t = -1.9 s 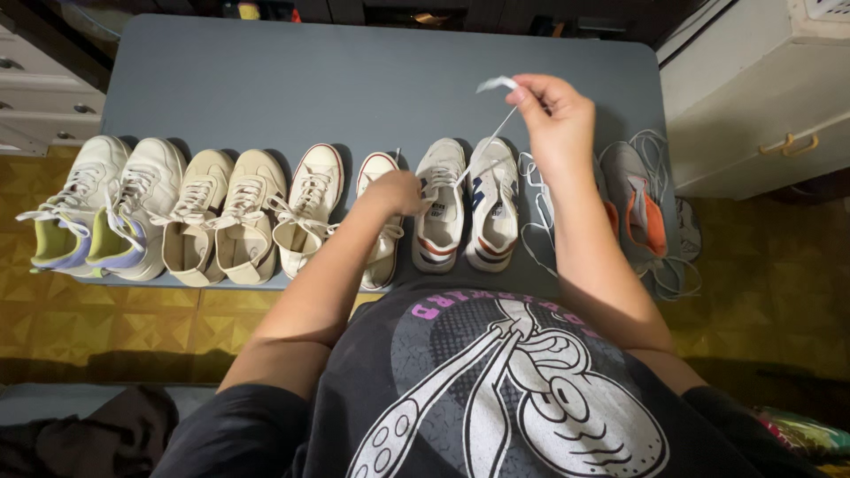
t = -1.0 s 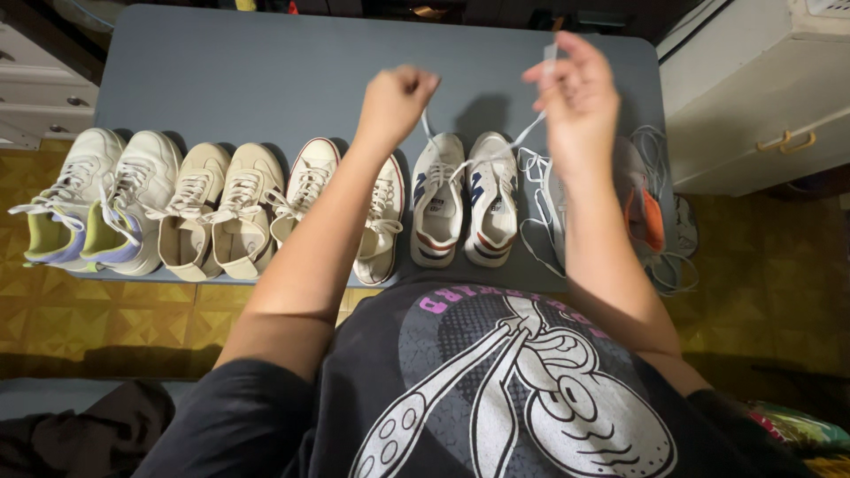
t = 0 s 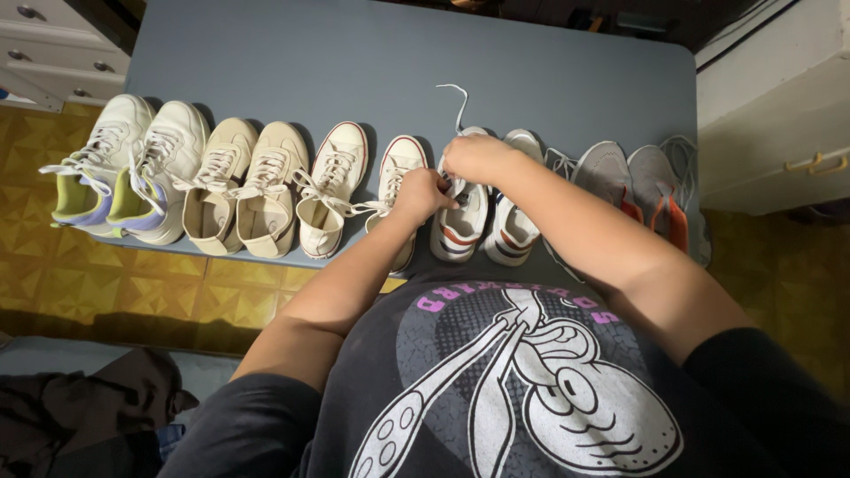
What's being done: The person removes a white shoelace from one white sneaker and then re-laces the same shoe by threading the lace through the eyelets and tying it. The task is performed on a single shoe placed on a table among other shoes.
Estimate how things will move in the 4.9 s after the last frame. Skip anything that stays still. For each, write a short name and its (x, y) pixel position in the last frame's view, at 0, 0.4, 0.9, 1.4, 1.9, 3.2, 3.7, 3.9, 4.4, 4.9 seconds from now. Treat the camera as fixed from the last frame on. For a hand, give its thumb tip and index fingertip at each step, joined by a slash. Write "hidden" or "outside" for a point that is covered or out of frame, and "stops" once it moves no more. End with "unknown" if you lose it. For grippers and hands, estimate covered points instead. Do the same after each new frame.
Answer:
white shoelace: (457, 166) (457, 169) (460, 176) (469, 163) (471, 164) (470, 159) (477, 134) (471, 143) (447, 157) (459, 167)
left hand: (454, 210)/(445, 191) (456, 209)/(445, 191) (454, 208)/(444, 192) (452, 202)/(454, 176) (454, 200)/(451, 179) (487, 138)/(485, 129) (467, 107)/(465, 90) (470, 161)/(471, 146) (419, 93)/(417, 98) (401, 120)/(401, 118)
right hand: (459, 176)/(456, 174) (459, 177)/(458, 174) (463, 175)/(447, 173) (481, 156)/(484, 148) (470, 194)/(473, 190) (476, 190)/(477, 165) (474, 152)/(469, 148) (478, 128)/(472, 126) (485, 138)/(483, 132) (470, 144)/(470, 144)

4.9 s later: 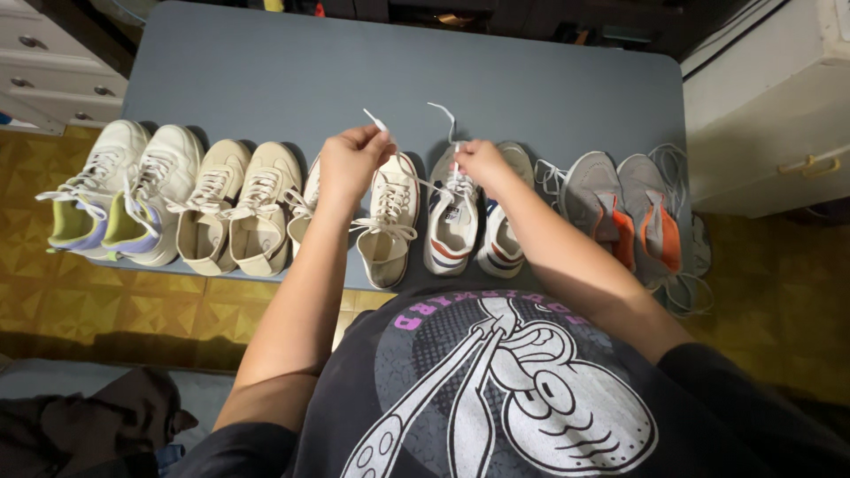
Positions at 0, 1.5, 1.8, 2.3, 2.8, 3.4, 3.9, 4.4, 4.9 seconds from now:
white shoelace: (444, 178) (448, 186) (448, 188) (446, 180) (467, 188) (482, 144) (486, 148) (478, 150) (482, 154)
left hand: (384, 135)/(385, 132) (458, 207)/(461, 203) (457, 209)/(460, 203) (447, 208)/(445, 208) (472, 166)/(463, 170) (449, 190)/(428, 188) (443, 190)/(422, 190) (439, 186)/(427, 181) (468, 149)/(472, 140)
right hand: (454, 155)/(454, 155) (472, 195)/(472, 193) (464, 201)/(465, 199) (473, 202)/(461, 186) (466, 188)/(463, 180) (505, 88)/(491, 106) (512, 84)/(496, 102) (500, 93)/(485, 109) (527, 69)/(506, 82)

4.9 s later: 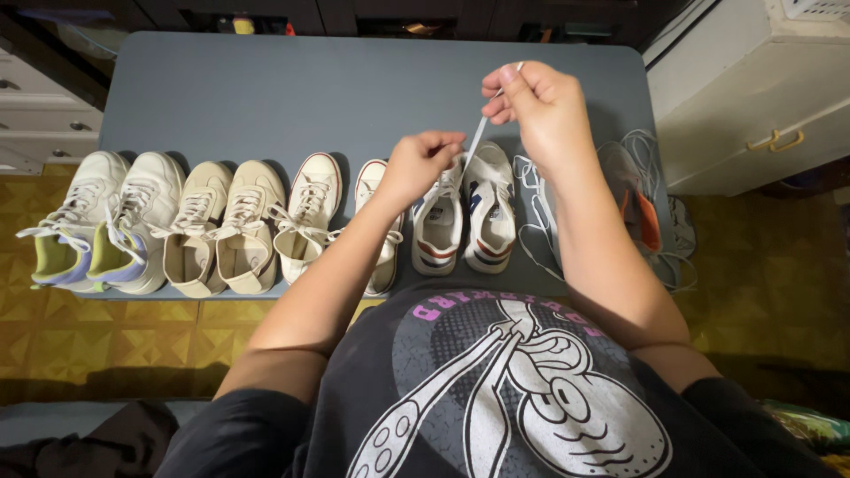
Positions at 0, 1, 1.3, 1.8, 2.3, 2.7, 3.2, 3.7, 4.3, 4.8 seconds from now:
white shoelace: (469, 154) (440, 158) (448, 141) (444, 135) (451, 142) (454, 143) (463, 154) (449, 143) (437, 190) (442, 193)
left hand: (456, 150)/(459, 142) (457, 129)/(457, 128) (458, 129)/(455, 136) (452, 122)/(456, 121) (453, 147)/(453, 135) (455, 143)/(453, 133) (451, 154)/(452, 152) (415, 137)/(418, 106) (345, 176)/(316, 138) (427, 202)/(418, 196)
right hand: (506, 68)/(488, 82) (475, 137)/(471, 139) (466, 139)/(457, 118) (472, 124)/(468, 113) (459, 156)/(467, 142) (468, 135)/(454, 128) (470, 148)/(457, 137) (488, 141)/(489, 132) (547, 198)/(552, 175) (476, 193)/(473, 191)

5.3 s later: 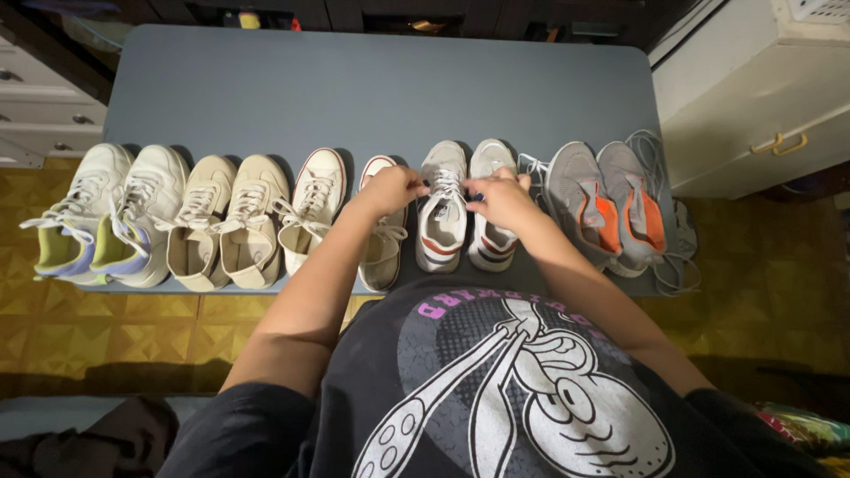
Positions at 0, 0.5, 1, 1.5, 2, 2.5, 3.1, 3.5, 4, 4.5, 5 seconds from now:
white shoelace: (446, 189) (448, 192) (453, 185) (445, 176) (436, 179) (438, 191) (421, 184) stops
white shoelace: (534, 173) (534, 173) (534, 173) (534, 173) (534, 173) (534, 173) (534, 173) (534, 173) (534, 173) (646, 105) (604, 121)
left hand: (428, 193)/(420, 188) (431, 153)/(427, 178) (452, 184)/(461, 183) (440, 189)/(452, 178) (444, 183)/(432, 140) (398, 193)/(405, 151) (393, 179)/(387, 140) (420, 145)/(410, 111) (542, 202)/(544, 185) (539, 191)/(545, 167) (522, 163)/(524, 146)
right hand: (471, 209)/(467, 191) (486, 192)/(482, 185) (451, 170)/(441, 164) (455, 176)/(455, 171) (447, 171)/(445, 170) (494, 186)/(496, 184) (503, 189)/(504, 181) (584, 152)/(583, 151) (562, 198)/(580, 190) (551, 191)/(555, 191) (506, 217)/(508, 218)

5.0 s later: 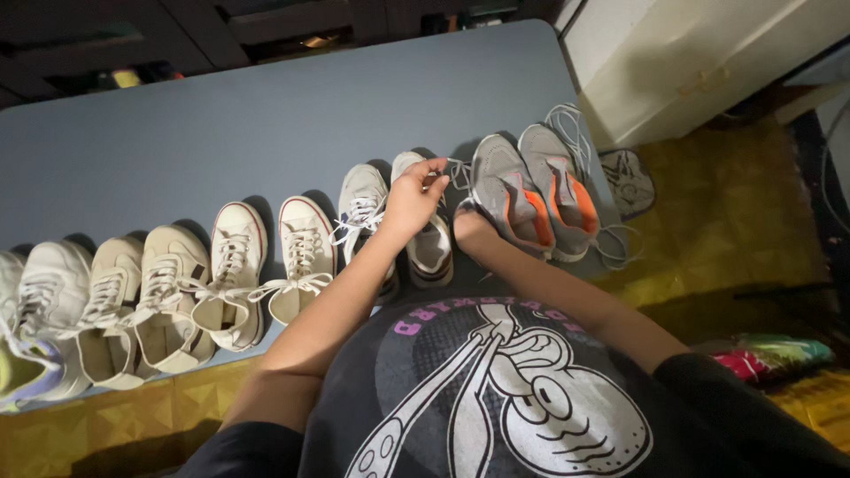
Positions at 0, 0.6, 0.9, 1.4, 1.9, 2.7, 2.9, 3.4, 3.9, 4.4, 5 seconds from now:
white shoelace: (461, 179) (404, 223) (402, 212) (351, 187) (253, 356) (245, 335) (299, 307) (298, 244) (294, 242) (277, 234) (310, 263)
left hand: (445, 179)/(442, 161) (426, 162)/(429, 174) (349, 146)/(353, 160) (248, 146)/(260, 161) (439, 193)/(438, 197) (419, 185)/(423, 184) (395, 188)/(391, 188) (401, 207)/(398, 203) (406, 214)/(405, 205) (401, 207)/(398, 202) (387, 164)/(377, 159)
right hand: (454, 224)/(457, 224) (470, 129)/(466, 127) (540, 102)/(536, 110) (526, 117)/(518, 97) (432, 158)/(415, 145) (435, 163)/(422, 155) (489, 91)/(496, 78) (423, 192)/(425, 189) (417, 200)/(418, 198) (418, 208)/(411, 193) (397, 229)/(410, 203)

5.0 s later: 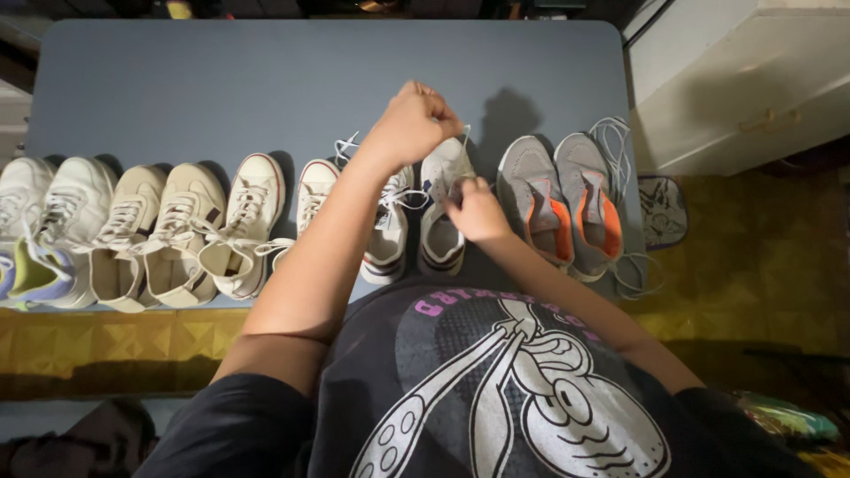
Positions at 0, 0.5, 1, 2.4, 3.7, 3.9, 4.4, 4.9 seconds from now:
white shoelace: (452, 154) (435, 163) (450, 169) (447, 174) (447, 174) (449, 174) (441, 181) (431, 190)
left hand: (458, 129)/(448, 123) (369, 120)/(366, 116) (363, 127)/(359, 119) (398, 73)/(401, 66) (424, 139)/(427, 134) (450, 161)/(429, 160) (472, 181)/(464, 186) (421, 119)/(424, 134)
right hand: (444, 199)/(461, 177) (481, 127)/(470, 126) (479, 159)/(470, 161) (503, 143)/(510, 133) (469, 171)/(469, 167) (473, 166)/(472, 165) (457, 176)/(450, 169) (465, 208)/(460, 190)

